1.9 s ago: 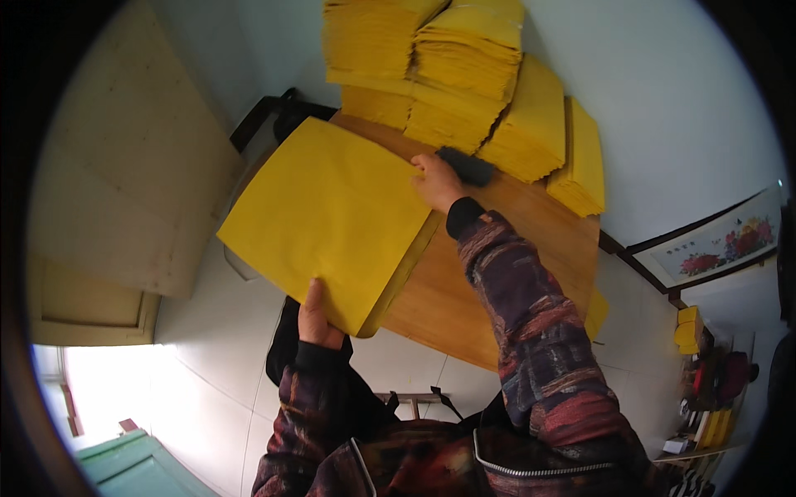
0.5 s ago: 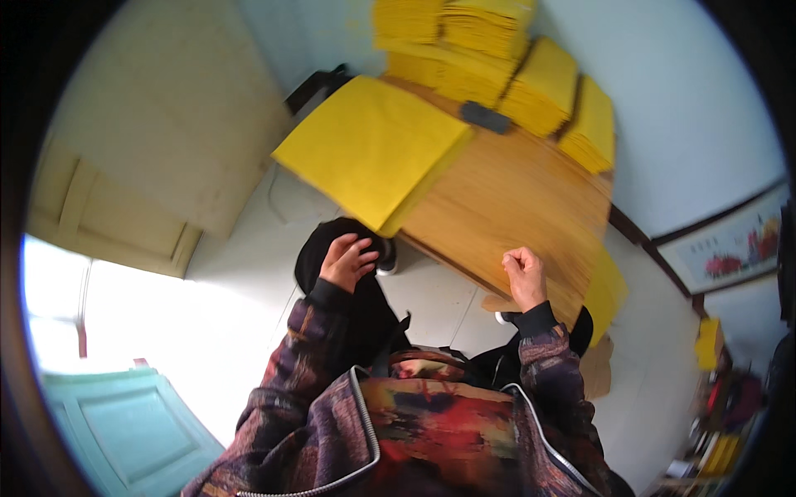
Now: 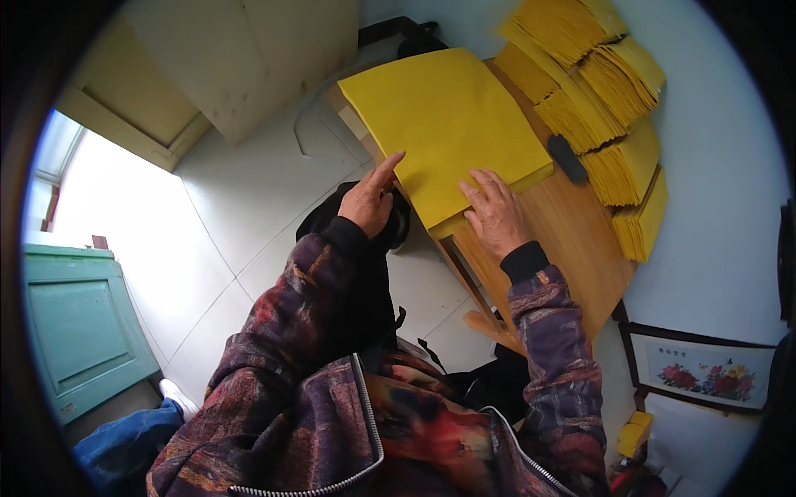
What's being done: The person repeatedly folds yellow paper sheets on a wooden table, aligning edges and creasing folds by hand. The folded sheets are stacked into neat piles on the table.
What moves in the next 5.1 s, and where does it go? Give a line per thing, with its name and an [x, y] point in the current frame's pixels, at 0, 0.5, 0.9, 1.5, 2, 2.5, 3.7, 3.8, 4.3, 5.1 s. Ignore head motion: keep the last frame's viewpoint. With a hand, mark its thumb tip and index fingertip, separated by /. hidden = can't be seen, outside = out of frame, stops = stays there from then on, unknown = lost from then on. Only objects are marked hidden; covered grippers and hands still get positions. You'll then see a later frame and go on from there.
left hand: [384, 199]/[398, 155] [387, 200]/[415, 164] [410, 192]/[421, 167] [418, 178]/[420, 186] [415, 173]/[417, 184] [413, 172]/[418, 183] [410, 168]/[422, 180] [409, 169]/[422, 182] [417, 177]/[424, 183] [398, 173]/[406, 184]
right hand: [471, 210]/[464, 186] [473, 203]/[474, 198] [477, 187]/[482, 186] [465, 213]/[462, 204] [467, 199]/[469, 196] [466, 189]/[471, 189] [474, 197]/[475, 191] [474, 195]/[476, 190] [470, 159]/[473, 154] [559, 184]/[571, 172]

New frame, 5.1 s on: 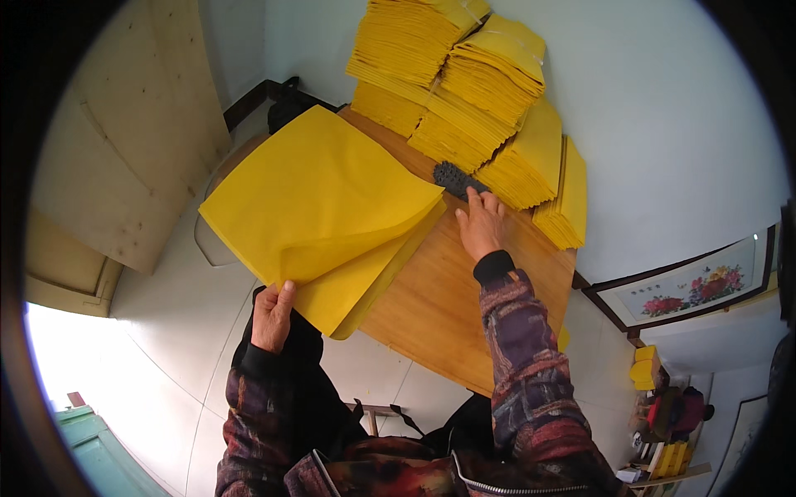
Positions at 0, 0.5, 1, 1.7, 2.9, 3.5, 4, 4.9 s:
stack of large yellow paper sheets: [323, 214] [313, 218] [310, 217] [306, 218] [310, 214] [314, 214] [318, 212] [311, 214]
left hand: [289, 282]/[303, 286] [296, 272]/[312, 277] [301, 275]/[317, 282] [310, 286]/[319, 281] [301, 278]/[316, 277] [300, 278]/[312, 280] [288, 278]/[305, 277] [302, 279]/[316, 276]
right hand: [462, 210]/[471, 191] [400, 290]/[395, 275] [371, 289]/[370, 284] [350, 245]/[350, 240] [370, 277]/[369, 273] [363, 287]/[361, 285] [359, 290]/[360, 288] [363, 285]/[366, 286]

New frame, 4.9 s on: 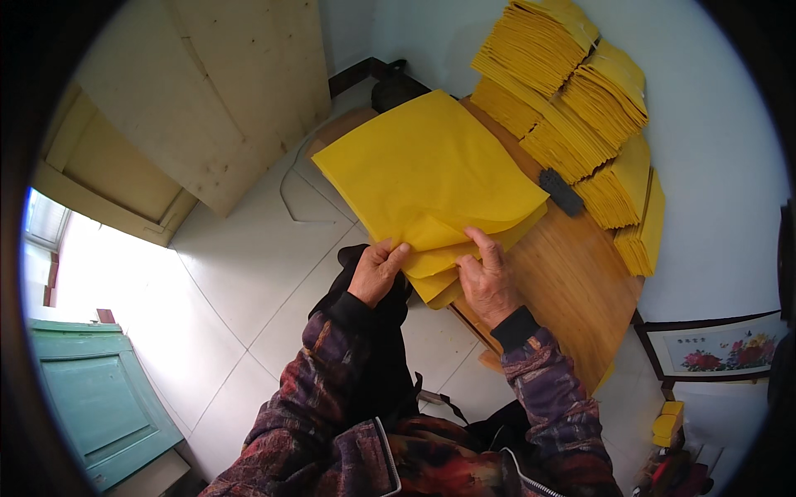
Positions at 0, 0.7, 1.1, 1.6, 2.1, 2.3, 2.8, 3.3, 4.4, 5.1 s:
right hand: [464, 263]/[467, 264] [466, 261]/[469, 263] [465, 262]/[469, 263] [465, 265]/[468, 267] [466, 264]/[469, 267] [466, 263]/[470, 267] [455, 221]/[460, 214] [467, 278]/[464, 264] [562, 206]/[562, 200] [468, 278]/[463, 266]

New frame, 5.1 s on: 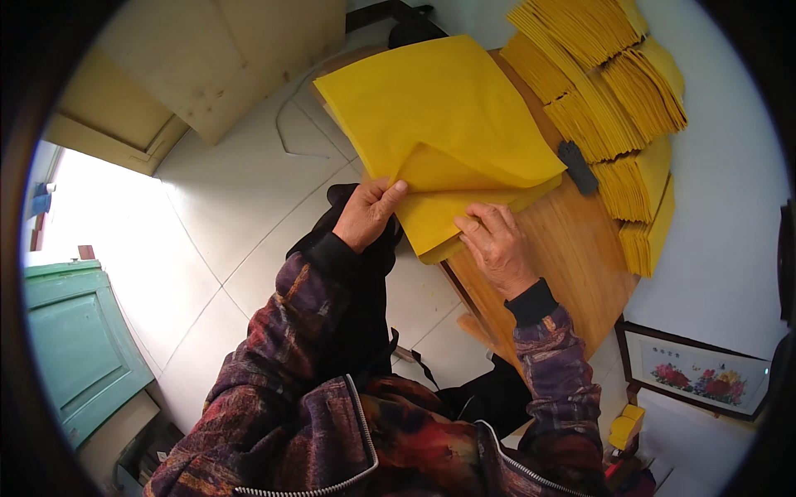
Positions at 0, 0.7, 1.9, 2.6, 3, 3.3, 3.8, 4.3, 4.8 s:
left hand: [403, 185]/[414, 193] [404, 186]/[417, 196] [411, 191]/[421, 193] [407, 188]/[418, 196] [409, 190]/[419, 193] [414, 198]/[425, 194] [405, 185]/[417, 197] stops
right hand: [467, 236]/[464, 222] [474, 223]/[475, 217] [473, 191]/[479, 193] [474, 225]/[465, 215] [471, 216]/[472, 209] [470, 215]/[474, 203] [474, 224]/[472, 214] [477, 212]/[483, 207] [471, 225]/[470, 216]

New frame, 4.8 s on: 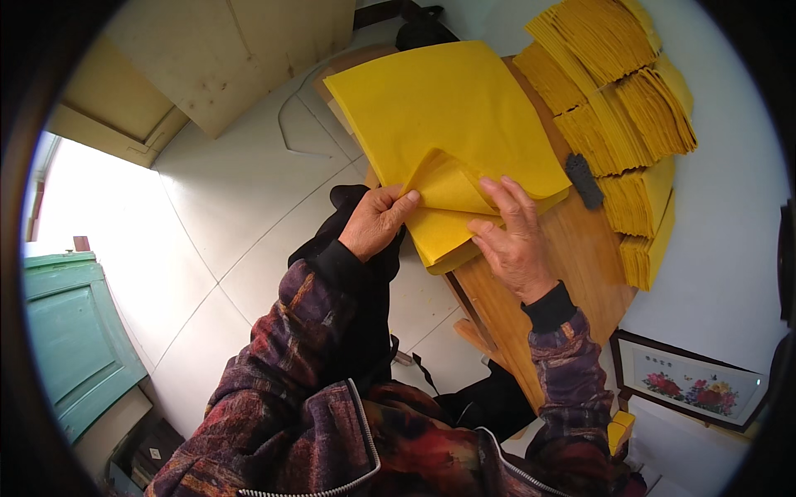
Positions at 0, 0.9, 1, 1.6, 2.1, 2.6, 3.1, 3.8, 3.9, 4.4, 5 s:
left hand: [415, 197]/[424, 202] [416, 230]/[433, 202] [415, 226]/[431, 201] [416, 196]/[426, 207] [418, 200]/[427, 204] [408, 201]/[416, 209] [413, 198]/[421, 205] stops
right hand: [479, 236]/[479, 228] [483, 225]/[488, 223] [482, 222]/[487, 219] [475, 240]/[473, 235] [479, 230]/[481, 230] [567, 199]/[574, 190] [584, 183]/[586, 186] [478, 246]/[473, 237] [477, 243]/[474, 238] [472, 245]/[472, 231] [468, 239]/[468, 234]

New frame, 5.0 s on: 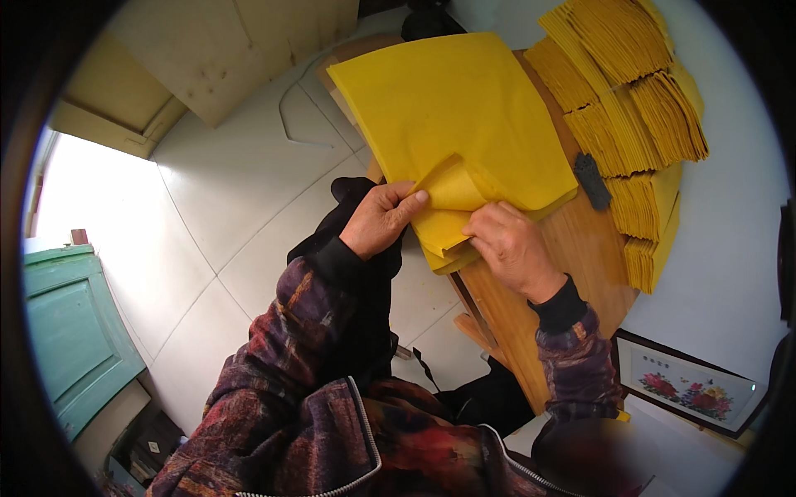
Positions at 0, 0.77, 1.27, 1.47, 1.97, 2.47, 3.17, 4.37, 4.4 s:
left hand: [424, 194]/[433, 202] [430, 211]/[442, 200] [422, 191]/[430, 203] [424, 193]/[433, 201] [423, 216]/[442, 200] [425, 198]/[433, 198] [421, 226]/[442, 200] [424, 216]/[442, 202] [426, 214]/[441, 202]

